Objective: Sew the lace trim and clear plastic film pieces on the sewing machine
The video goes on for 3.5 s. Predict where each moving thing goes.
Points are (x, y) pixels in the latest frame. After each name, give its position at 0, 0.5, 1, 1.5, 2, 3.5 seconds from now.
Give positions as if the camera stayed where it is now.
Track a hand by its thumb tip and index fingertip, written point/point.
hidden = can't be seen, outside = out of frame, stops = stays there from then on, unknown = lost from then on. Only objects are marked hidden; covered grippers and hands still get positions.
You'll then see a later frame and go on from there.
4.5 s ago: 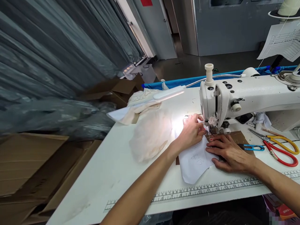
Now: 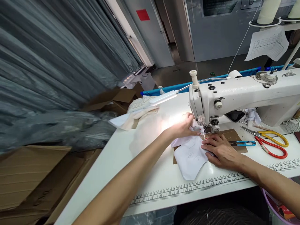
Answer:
white fabric piece: (191, 154) (191, 155) (190, 150) (190, 142) (192, 139) (190, 139)
right hand: (205, 154)/(200, 149) (206, 154)/(200, 148) (206, 149)/(202, 142) (205, 146)/(203, 139) (208, 134)/(213, 137) (221, 177)/(223, 184)

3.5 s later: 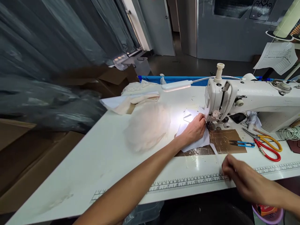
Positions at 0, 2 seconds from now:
white fabric piece: (193, 133) (191, 121)
left hand: (206, 123)/(208, 125) (202, 131)/(203, 132)
right hand: (227, 172)/(228, 179) (215, 142)/(208, 134)

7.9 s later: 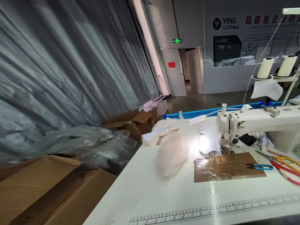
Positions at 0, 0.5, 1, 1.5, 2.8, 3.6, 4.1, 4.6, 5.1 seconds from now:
clear plastic film piece: hidden hidden hidden hidden (223, 165) (222, 164) (216, 164) (217, 164) (223, 163)

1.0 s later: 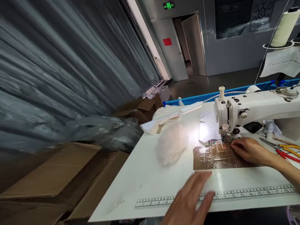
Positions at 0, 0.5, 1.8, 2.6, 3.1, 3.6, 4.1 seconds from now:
clear plastic film piece: hidden hidden (221, 157) (219, 156) (214, 154) (215, 153) (221, 152)
right hand: (231, 147)/(230, 152) (238, 138)/(238, 140) (239, 139)/(238, 139) (235, 168)/(221, 155) (227, 153)/(223, 150) (226, 143)/(228, 149) (226, 145)/(225, 146)

